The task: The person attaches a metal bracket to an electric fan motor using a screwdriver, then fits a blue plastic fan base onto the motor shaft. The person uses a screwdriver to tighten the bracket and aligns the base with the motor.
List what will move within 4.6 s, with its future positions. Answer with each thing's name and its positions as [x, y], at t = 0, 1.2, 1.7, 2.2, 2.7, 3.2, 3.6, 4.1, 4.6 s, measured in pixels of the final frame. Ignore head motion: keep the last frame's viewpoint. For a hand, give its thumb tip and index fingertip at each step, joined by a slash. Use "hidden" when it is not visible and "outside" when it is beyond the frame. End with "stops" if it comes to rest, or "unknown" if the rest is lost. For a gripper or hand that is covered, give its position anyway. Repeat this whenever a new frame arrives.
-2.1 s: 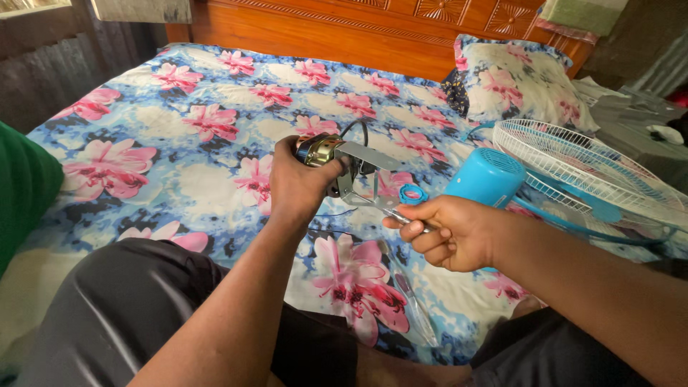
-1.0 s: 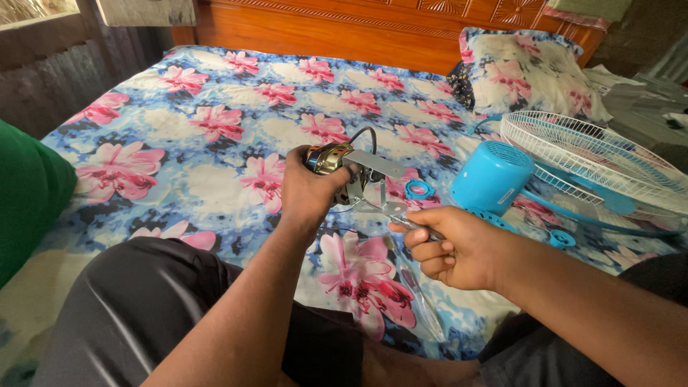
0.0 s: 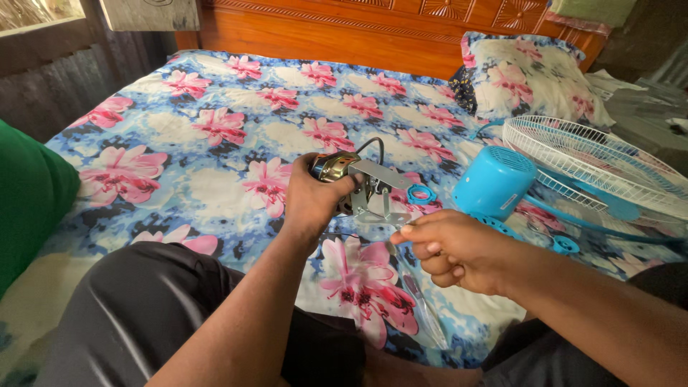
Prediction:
metal fan motor with bracket and cable: [338, 173] [359, 182] [318, 161] [345, 174] [382, 214] [362, 212] [334, 202] [322, 208] [301, 233]
clear-handled screwdriver: [397, 228] [424, 204] [427, 292] stops
left hand: [359, 180]/[319, 157] [364, 163]/[353, 170] [275, 154]/[321, 146] [308, 148]/[361, 158] [357, 163]/[394, 200] [350, 162]/[378, 190] [351, 181]/[332, 191] [338, 188]/[310, 193] [318, 216]/[286, 211]
right hand: [406, 232]/[396, 245] [423, 193]/[411, 209] [422, 262]/[422, 264] [479, 146]/[476, 131] [442, 177]/[435, 176] [553, 145]/[549, 156] [563, 144]/[568, 151] [543, 170]/[546, 170] [593, 138]/[577, 142]

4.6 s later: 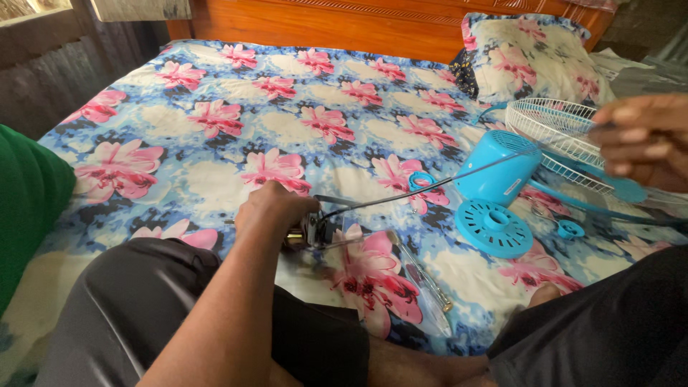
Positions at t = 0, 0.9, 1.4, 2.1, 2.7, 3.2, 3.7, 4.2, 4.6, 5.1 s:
metal fan motor with bracket and cable: [301, 227] [302, 231] [298, 233] [299, 237] [299, 223] [304, 214] [309, 205] [317, 126] [366, 170] [378, 149]
blue slotted plastic disc (fan base): [493, 226] [493, 226] [493, 226] [493, 226] [479, 226] [486, 202] [463, 197] [440, 109] [369, 105] [367, 127]
blue cylindrical motor cover: [498, 168] [493, 169] [485, 162] [461, 145] [470, 156] stops
left hand: [317, 208]/[285, 205] [325, 209]/[296, 215] [329, 208]/[297, 215] [327, 214]/[273, 198] [296, 189]/[301, 237] [303, 185]/[305, 210] [301, 172]/[324, 200] [334, 140]/[285, 109] [383, 182]/[359, 119] [399, 182]/[388, 129]
right hand: [602, 118]/[584, 122] [508, 162]/[529, 154] [493, 146]/[535, 133] [460, 150]/[502, 116] [497, 222]/[500, 222] [500, 181]/[496, 185] [483, 175]/[477, 181] [483, 103]/[474, 111] [437, 85]/[421, 86] [411, 124]/[375, 144]

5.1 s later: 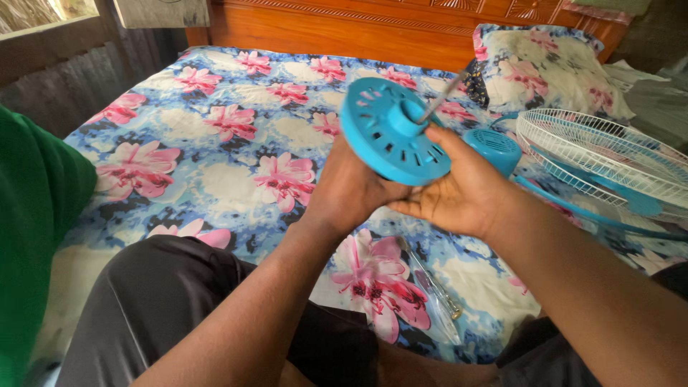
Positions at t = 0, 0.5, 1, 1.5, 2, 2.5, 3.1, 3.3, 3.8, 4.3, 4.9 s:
metal fan motor with bracket and cable: [395, 152] [405, 134] [391, 160] [406, 177] [404, 186] [401, 199] [399, 191] [403, 185] [410, 180] stops
blue slotted plastic disc (fan base): [396, 129] [444, 98] [388, 159] [416, 163] [412, 168] [412, 164] [413, 149] [415, 136] [429, 119] [484, 104] [536, 96]
left hand: [416, 184]/[406, 133] [358, 127]/[360, 146] [370, 149]/[408, 152] [362, 161]/[400, 168] [386, 163]/[416, 169] [370, 160]/[414, 172] [374, 165]/[415, 174] [377, 170]/[419, 176] [381, 170]/[420, 177] [384, 173]/[425, 180] [379, 171]/[426, 180]
right hand: [428, 129]/[392, 147] [469, 110]/[431, 121] [422, 146]/[402, 160] [444, 143]/[431, 149] [424, 186]/[422, 152] [423, 174]/[419, 144] [427, 155]/[432, 130] [445, 138]/[449, 112] [484, 115]/[462, 81] [500, 110]/[495, 84] [534, 78]/[515, 60]

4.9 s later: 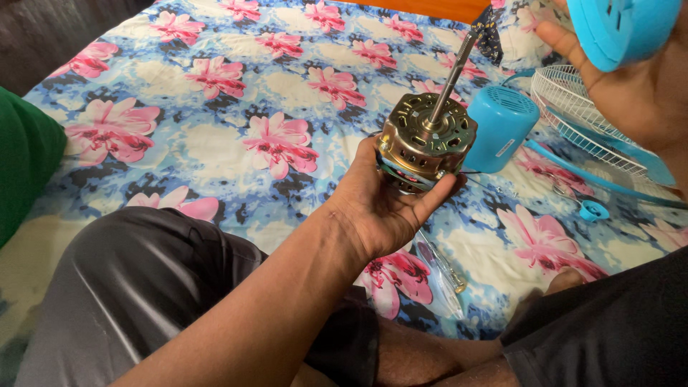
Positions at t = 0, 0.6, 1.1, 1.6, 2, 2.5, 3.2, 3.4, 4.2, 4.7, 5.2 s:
metal fan motor with bracket and cable: [425, 144] [421, 158] [424, 165] [420, 163] [418, 165] [414, 176] [413, 176] [412, 176] [412, 177] stops
blue slotted plastic disc (fan base): [621, 24] [466, 74] [440, 139] [436, 134] [434, 136] [442, 128] [441, 126] [442, 125] [439, 124] [436, 129] [435, 129]
left hand: [386, 132]/[440, 143] [396, 128]/[450, 148] [401, 128]/[429, 147] [392, 122]/[426, 145] [402, 130]/[429, 146] [383, 130]/[429, 147] [379, 132]/[429, 150] [382, 130]/[431, 149] [380, 121]/[430, 146] [379, 129]/[429, 148] [381, 123]/[433, 148]
right hand: [587, 16]/outside [506, 89]/[487, 36] [458, 155]/[449, 112] [463, 147]/[449, 106] [451, 140]/[450, 107] [455, 129]/[462, 99] [450, 125]/[460, 98] [451, 124]/[461, 93] [451, 126]/[465, 94] [446, 128]/[454, 102] [441, 131]/[455, 103]

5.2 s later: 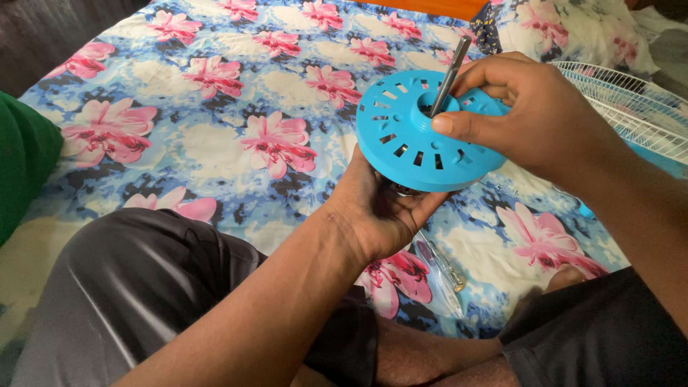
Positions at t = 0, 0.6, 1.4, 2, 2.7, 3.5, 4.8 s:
metal fan motor with bracket and cable: [409, 183] [408, 185] [406, 185] [406, 186] [380, 176] [370, 177] [408, 193]
blue slotted plastic disc (fan base): [431, 129] [431, 130] [431, 132] [430, 133] [396, 125] [386, 124] [441, 144]
left hand: [377, 123]/[429, 148] [379, 125]/[423, 149] [378, 127]/[425, 150] [380, 127]/[426, 151] [355, 114]/[400, 132] [348, 116]/[393, 134] [394, 133]/[434, 152]
right hand: [438, 131]/[452, 102] [439, 132]/[450, 102] [439, 132]/[454, 104] [435, 136]/[446, 114] [515, 158]/[507, 155] [501, 179]/[509, 188] [452, 110]/[444, 101]

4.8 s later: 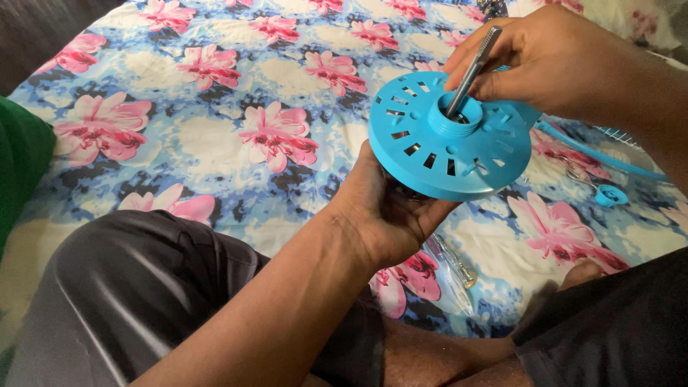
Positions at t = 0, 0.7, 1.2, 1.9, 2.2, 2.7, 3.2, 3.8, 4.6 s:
metal fan motor with bracket and cable: [414, 188] [415, 188] [421, 174] [419, 184] [420, 180] [420, 178] [415, 186] stops
blue slotted plastic disc (fan base): [450, 133] [453, 132] [441, 135] [450, 120] [453, 106] [445, 104] [440, 126] [440, 126] [439, 137]
small silver screw: hidden hidden hidden hidden hidden hidden [446, 71] [446, 72] [442, 89]
left hand: [398, 122]/[443, 143] [390, 129]/[443, 147] [408, 122]/[439, 139] [391, 113]/[450, 141] [392, 125]/[453, 147] [385, 132]/[451, 153] [385, 114]/[446, 144] [389, 119]/[448, 145] [401, 128]/[444, 152]
right hand: [463, 95]/[453, 85] [475, 89]/[464, 89] [463, 79]/[454, 76] [473, 68]/[463, 65] [488, 44]/[481, 47] [465, 43]/[459, 40] [460, 77]/[447, 73] [460, 78]/[449, 69] [460, 88]/[449, 82]

